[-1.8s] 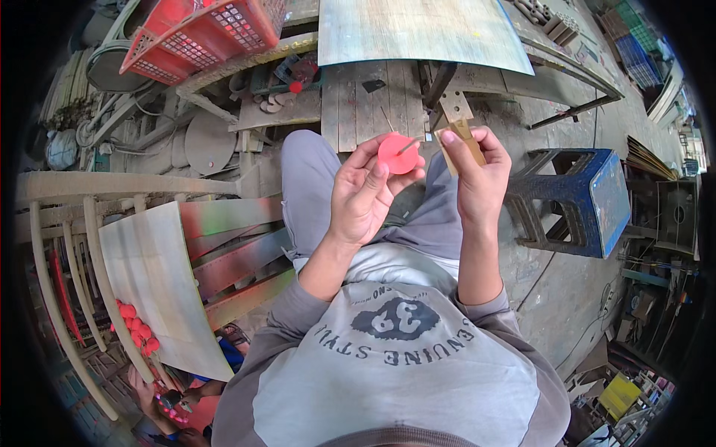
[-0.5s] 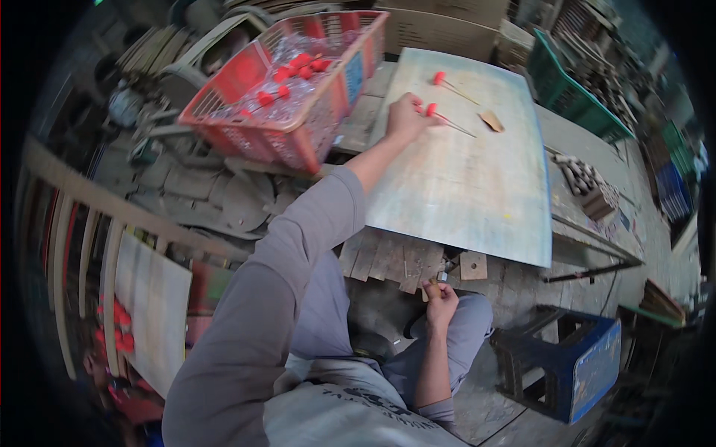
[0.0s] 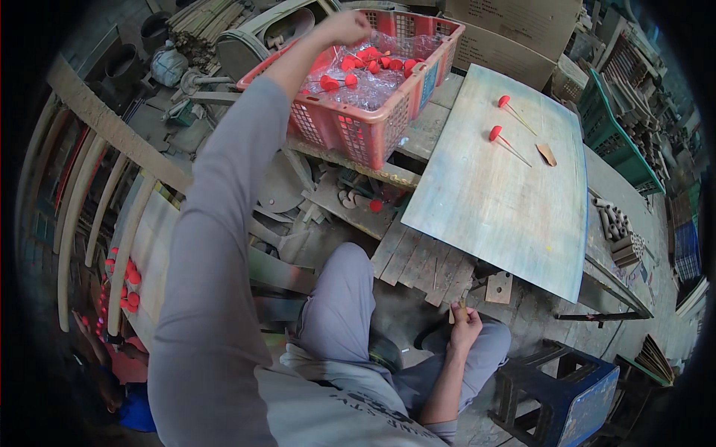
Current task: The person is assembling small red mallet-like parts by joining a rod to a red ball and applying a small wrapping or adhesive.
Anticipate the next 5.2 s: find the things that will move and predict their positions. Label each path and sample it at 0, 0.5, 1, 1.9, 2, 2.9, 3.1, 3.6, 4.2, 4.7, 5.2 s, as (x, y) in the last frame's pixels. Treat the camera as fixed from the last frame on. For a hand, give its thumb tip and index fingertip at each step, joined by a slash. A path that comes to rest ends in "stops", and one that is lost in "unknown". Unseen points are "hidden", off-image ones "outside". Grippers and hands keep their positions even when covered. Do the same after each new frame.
red knob on a teal rod: (329, 83) (358, 86) (360, 24) (448, 305) (441, 300) (443, 290) (444, 293) (445, 291) (445, 292) (447, 292) (450, 296)
folded tan sandpaper piece: (459, 313) (458, 310) (449, 313) (471, 313) (454, 308) (471, 297) (464, 298) (462, 298) (463, 293) (466, 296) (469, 299)
left hand: (371, 35)/(368, 37) (358, 85)/(353, 76) (354, 25)/(349, 27) (441, 320)/(452, 280) (437, 313)/(445, 283) (443, 296)/(447, 281) (444, 300)/(450, 284) (443, 303)/(449, 275) (444, 298)/(450, 278) (442, 297)/(448, 276) (448, 303)/(456, 282)
right hand: (457, 303)/(460, 310) (455, 300)/(459, 306) (445, 304)/(447, 309) (458, 310)/(464, 306) (443, 307)/(450, 304) (457, 292)/(461, 291) (451, 293)/(455, 292) (449, 292)/(454, 289) (458, 288)/(456, 292) (454, 293)/(455, 297) (456, 295)/(456, 299)

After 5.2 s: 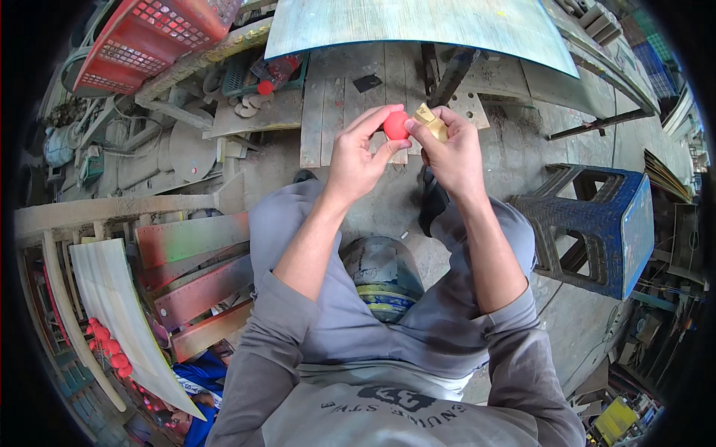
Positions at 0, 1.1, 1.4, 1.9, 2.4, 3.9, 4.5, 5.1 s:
folded tan sandpaper piece: (430, 122) (433, 123) (428, 128) (436, 125) (432, 121) (419, 132) (426, 121) (438, 120)
right hand: (407, 125)/(412, 131) (409, 123)/(417, 125) (407, 127)/(416, 128) (411, 124)/(422, 122) (419, 117)/(421, 113) (404, 126)/(423, 131) (416, 116)/(433, 124) (429, 109)/(437, 110)

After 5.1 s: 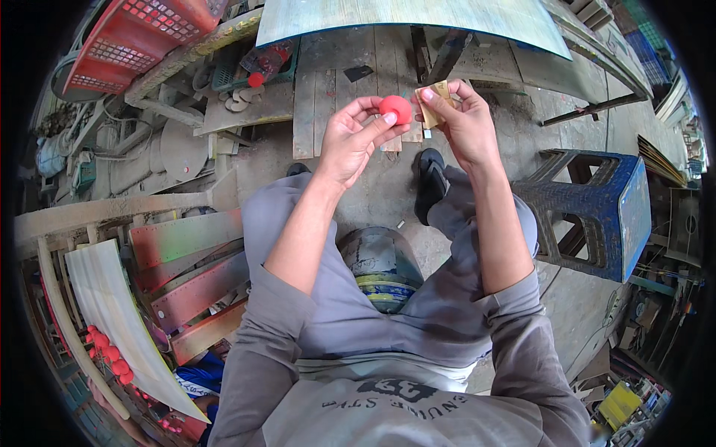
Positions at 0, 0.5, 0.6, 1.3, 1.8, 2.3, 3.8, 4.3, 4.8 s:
red knob on a teal rod: (395, 110) (402, 113) (397, 113) (399, 119) (400, 118) (399, 120) (399, 117) (398, 109) (405, 120)
folded tan sandpaper piece: (434, 104) (433, 104) (425, 108) (418, 111) (419, 117) (417, 118) (420, 121) (417, 119) (433, 111)
left hand: (391, 115)/(389, 99) (396, 118)/(396, 104) (393, 117)/(394, 104) (398, 126)/(398, 109) (402, 125)/(402, 110) (402, 129)/(401, 111) (399, 124)/(401, 109) (397, 118)/(400, 103) (401, 126)/(404, 110)
right hand: (424, 93)/(433, 94) (417, 95)/(424, 98) (413, 96)/(420, 99) (407, 108)/(422, 107) (408, 109)/(423, 110) (407, 110)/(419, 111) (412, 102)/(425, 106) (408, 108)/(421, 107) (417, 98)/(425, 101)

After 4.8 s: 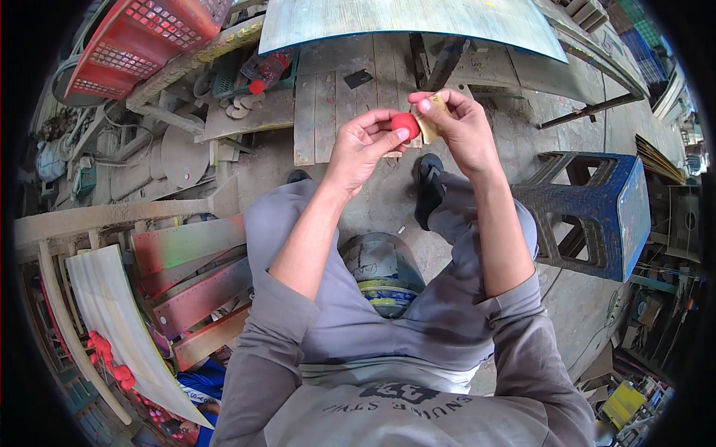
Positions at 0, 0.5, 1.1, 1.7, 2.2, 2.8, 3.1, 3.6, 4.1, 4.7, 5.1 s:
folded tan sandpaper piece: (432, 117) (434, 120) (426, 126) (441, 113) (437, 112) (439, 120) (435, 122) (406, 124) (412, 124) (412, 122) (420, 120)
right hand: (416, 105)/(424, 108) (419, 110)/(428, 112) (412, 121)/(426, 121) (428, 102)/(440, 104) (426, 98)/(438, 103) (427, 100)/(434, 108) (433, 100)/(434, 110) (397, 122)/(408, 119) (403, 118)/(411, 118) (403, 117)/(418, 120) (414, 114)/(429, 122)

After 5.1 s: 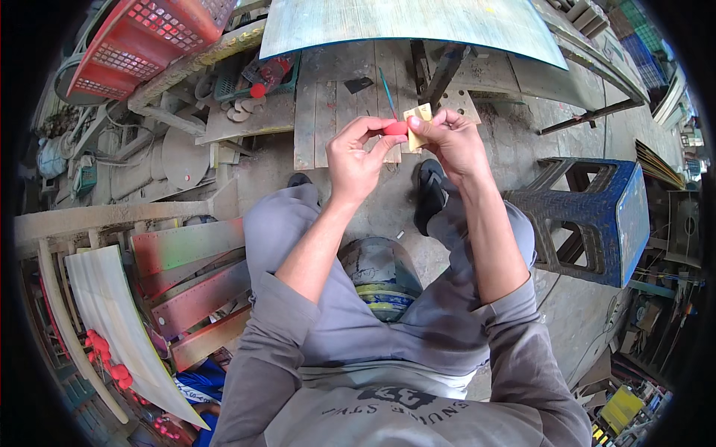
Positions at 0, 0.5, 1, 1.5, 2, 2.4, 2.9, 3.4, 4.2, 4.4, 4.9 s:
folded tan sandpaper piece: (418, 126) (414, 128) (416, 125) (419, 125) (423, 120) (420, 128) (441, 106) (425, 116) (418, 127) hidden hidden
left hand: (398, 140)/(393, 125) (398, 139)/(394, 125) (395, 139)/(392, 124) (400, 138)/(394, 120) (399, 134)/(388, 115) (401, 136)/(396, 110) (402, 132)/(396, 101) stops
right hand: (413, 120)/(428, 128) (408, 123)/(424, 129) (412, 118)/(425, 127) (416, 118)/(426, 125) (419, 114)/(437, 122) (417, 117)/(416, 120) (441, 106)/(444, 102) (426, 130)/(422, 117) (421, 134)/(414, 125) (429, 129)/(419, 119) (429, 131)/(419, 123)

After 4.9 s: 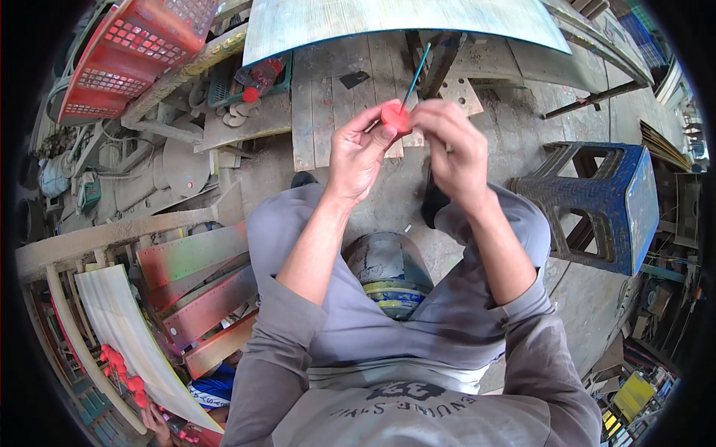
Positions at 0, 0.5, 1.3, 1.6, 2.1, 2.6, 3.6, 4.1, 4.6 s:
folded tan sandpaper piece: hidden hidden hidden hidden hidden hidden (419, 123) (402, 118) (400, 123)
left hand: (391, 127)/(395, 103) (383, 124)/(393, 101) (383, 118)/(393, 100) (401, 125)/(391, 96) (391, 126)/(391, 101) (379, 122)/(388, 104) (380, 120)/(400, 101) (382, 114)/(388, 91) (384, 123)/(391, 98)
right hand: (427, 128)/(417, 120) (422, 134)/(412, 125) (427, 116)/(422, 105) (414, 123)/(410, 112) (421, 121)/(413, 110) (412, 127)/(402, 119) (432, 116)/(425, 110) (415, 127)/(407, 118) (416, 127)/(409, 118)

